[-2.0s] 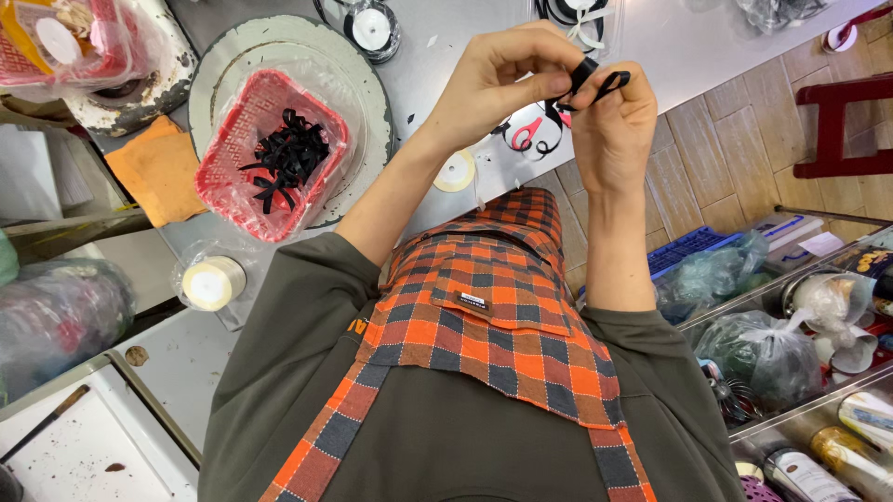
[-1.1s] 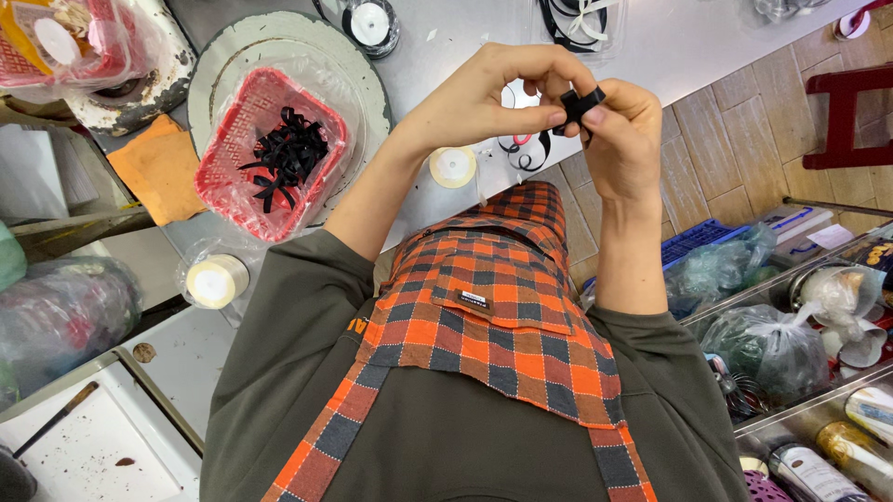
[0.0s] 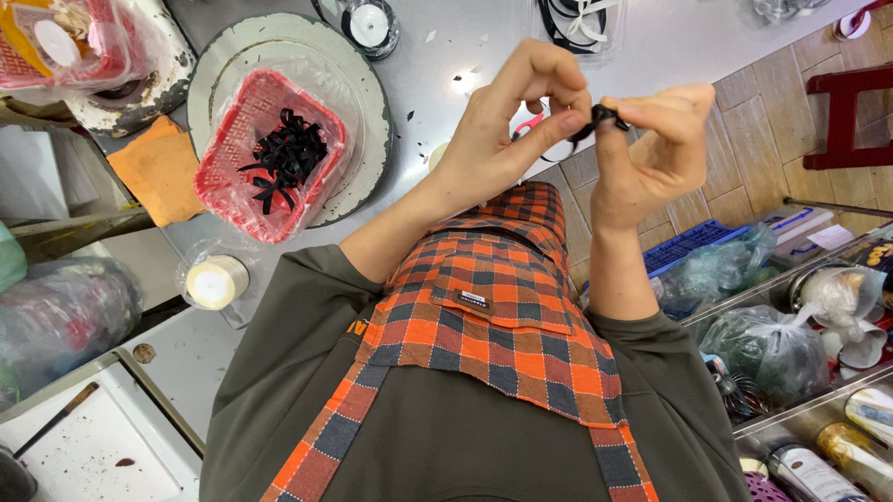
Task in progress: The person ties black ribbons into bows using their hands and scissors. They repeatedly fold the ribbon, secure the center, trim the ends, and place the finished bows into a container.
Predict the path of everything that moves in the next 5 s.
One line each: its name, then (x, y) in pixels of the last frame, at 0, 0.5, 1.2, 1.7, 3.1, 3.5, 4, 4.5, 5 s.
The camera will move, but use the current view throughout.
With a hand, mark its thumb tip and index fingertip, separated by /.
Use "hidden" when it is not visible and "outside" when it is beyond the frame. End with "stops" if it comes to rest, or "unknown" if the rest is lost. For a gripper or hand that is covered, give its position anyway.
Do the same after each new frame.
black ribbon bow: (600, 119) (588, 97) (591, 118) (594, 108) (595, 122) (590, 126) (585, 124) (584, 123) (583, 116)
left hand: (579, 120)/(573, 84) (547, 85)/(542, 75) (584, 142)/(577, 64) (574, 122)/(564, 51) (571, 116)/(575, 91) (571, 112)/(585, 97) (561, 99)/(562, 81) (565, 111)/(564, 94) (567, 121)/(574, 105)
right hand: (602, 106)/(622, 111) (647, 109)/(663, 107) (656, 118)/(690, 82) (586, 115)/(599, 114) (585, 123)/(608, 123) (610, 111)/(622, 101) (624, 122)/(648, 131) (608, 103)/(621, 99) (599, 91)/(593, 86)

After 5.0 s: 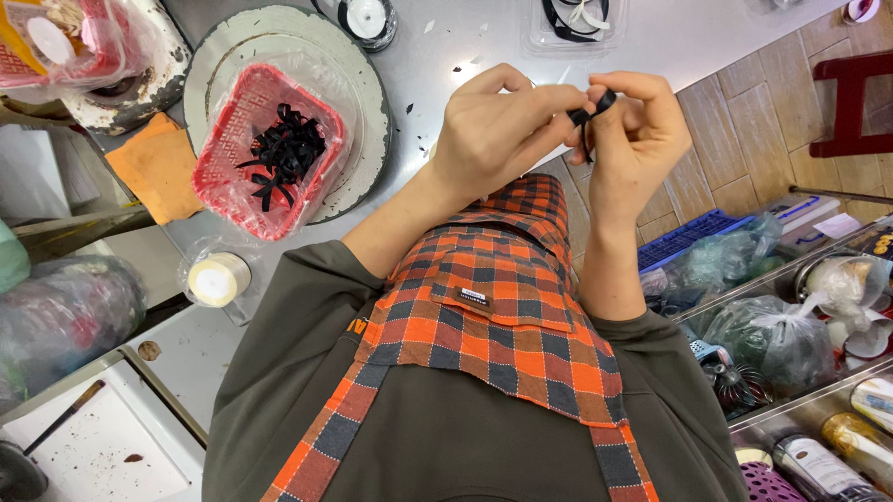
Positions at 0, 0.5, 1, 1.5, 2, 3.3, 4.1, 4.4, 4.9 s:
black ribbon bow: (589, 112) (588, 122) (606, 121) (578, 79) (592, 133) (603, 153) (598, 123) (605, 136) (586, 131)
left hand: (573, 117)/(580, 99) (564, 110)/(556, 106) (578, 142)/(568, 83) (513, 78)/(500, 30) (583, 138)/(582, 132) (532, 180)/(535, 172) (569, 144)/(586, 126) (572, 152)/(593, 129) (572, 155)/(596, 120)
right hand: (605, 86)/(599, 81) (624, 101)/(646, 119) (647, 101)/(670, 134) (655, 112)/(718, 96) (609, 132)/(657, 107) (720, 141)/(675, 147) (620, 145)/(628, 113) (626, 138)/(618, 126) (585, 135)/(583, 126)

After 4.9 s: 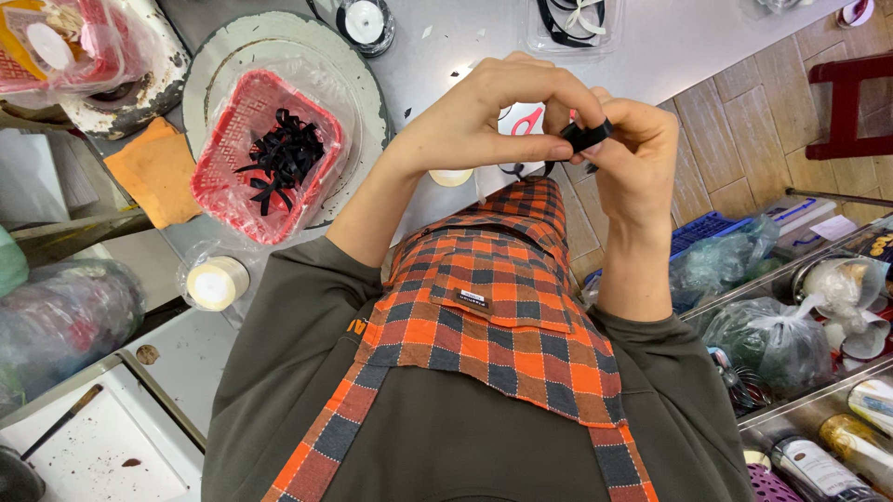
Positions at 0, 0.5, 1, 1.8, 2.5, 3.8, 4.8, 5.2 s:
black ribbon bow: (585, 135) (593, 131) (588, 130) (596, 93) (594, 103) (594, 120) (568, 131) (574, 138)
left hand: (571, 159)/(595, 124) (581, 143)/(598, 104) (585, 118)/(573, 84) (558, 82)/(560, 80) (588, 123)/(582, 63) (566, 102)/(583, 80) (555, 99)/(548, 92) (560, 102)/(559, 91)
right hand: (584, 140)/(581, 131) (604, 131)/(599, 121) (593, 134)/(610, 119) (653, 126)/(666, 119) (673, 129)/(671, 93) (581, 119)/(607, 115) (617, 141)/(635, 119) (591, 156)/(610, 143)

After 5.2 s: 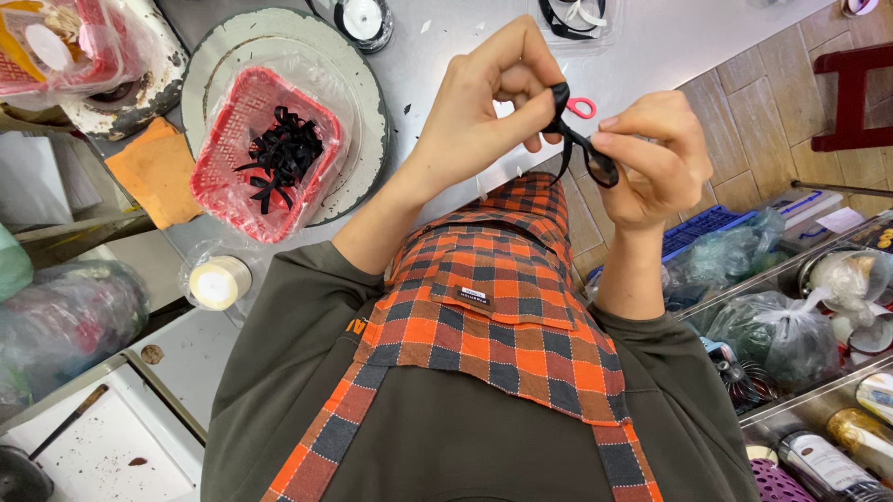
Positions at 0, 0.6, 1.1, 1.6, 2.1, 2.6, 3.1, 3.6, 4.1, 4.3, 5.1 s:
black ribbon bow: (567, 131) (591, 134) (595, 125) (637, 125) (635, 133) (593, 114) (588, 114) (603, 118) (598, 110) (598, 112) (604, 119)
left hand: (552, 94)/(550, 83) (563, 118)/(576, 100) (559, 105)/(562, 104) (601, 151)/(592, 81) (567, 160)/(575, 105) (560, 113)/(584, 79) (571, 95)/(574, 80) (575, 103)/(575, 84) (573, 91)/(555, 95) (572, 93)/(555, 96) (578, 126)/(559, 75)
right hand: (585, 150)/(604, 136) (650, 114)/(624, 108) (648, 98)/(636, 96) (703, 98)/(722, 118) (675, 97)/(735, 108) (623, 96)/(620, 87) (608, 102)/(629, 93) (630, 116)/(654, 133) (630, 104)/(659, 140) (636, 108)/(644, 162) (635, 104)/(648, 144)

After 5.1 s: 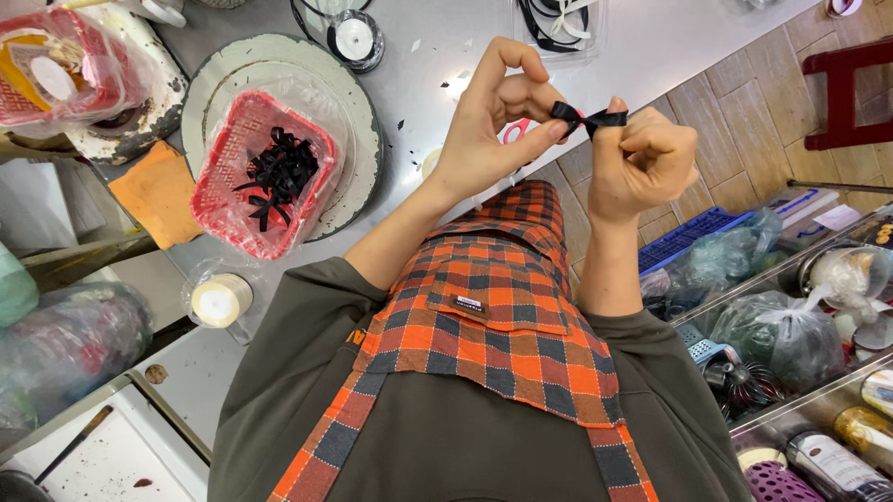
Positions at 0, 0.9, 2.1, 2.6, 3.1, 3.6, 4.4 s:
black ribbon bow: (585, 120) (554, 145) (576, 99) (552, 72) (540, 41) (527, 37) (550, 50)
pink-handled scissors: (525, 128) (525, 128) (525, 128) (523, 137) (560, 126) (577, 144) (548, 166)
left hand: (559, 129)/(536, 81) (544, 115)/(519, 67) (559, 152)/(552, 100) (545, 121)/(523, 108) (534, 123)/(544, 73) (519, 109)/(530, 67) (531, 139)/(551, 82)
right hand: (615, 103)/(631, 142) (623, 152)/(610, 78) (578, 106)/(587, 95) (526, 137)/(559, 108) (554, 150)/(574, 122) (583, 165)/(586, 137) (564, 201)/(557, 154)

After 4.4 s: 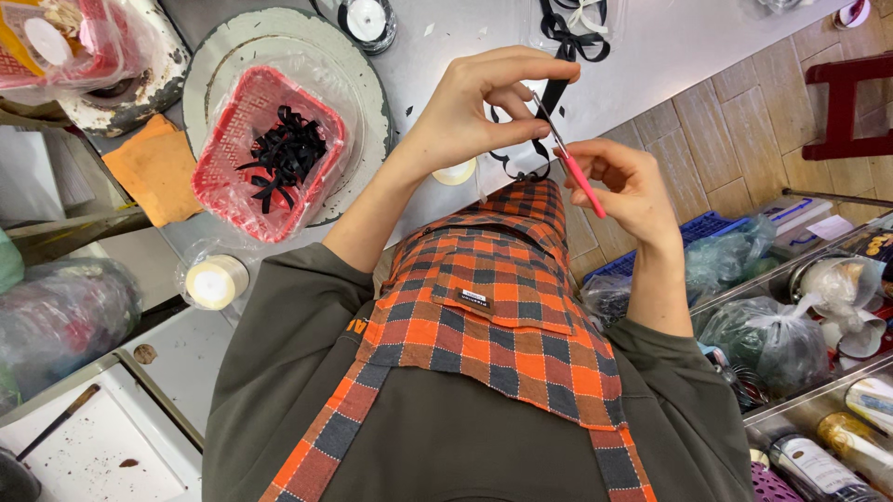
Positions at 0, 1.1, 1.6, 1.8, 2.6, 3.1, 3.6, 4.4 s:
black ribbon bow: (571, 42) (408, 29) hidden hidden hidden hidden hidden hidden
pink-handled scissors: (567, 156) (583, 133) (636, 138) (539, 130) stops
black ribbon strip: hidden (458, 126) (439, 152) (474, 148) (529, 103) (490, 100) (520, 103) (575, 109)
left hand: (543, 132)/(569, 75) (440, 117)/(408, 22) (420, 135)/(389, 70) (468, 140)/(449, 74) (500, 113)/(502, 110) (466, 105)/(459, 104) (491, 98)/(485, 99) (536, 119)/(557, 109)
right hand: (569, 199)/(565, 151) (579, 158)/(584, 133) (636, 155)/(654, 146) (590, 163)/(606, 134) (565, 76)/(554, 82) (577, 81)/(580, 52) (557, 119)/(552, 116) (638, 108)/(631, 107)

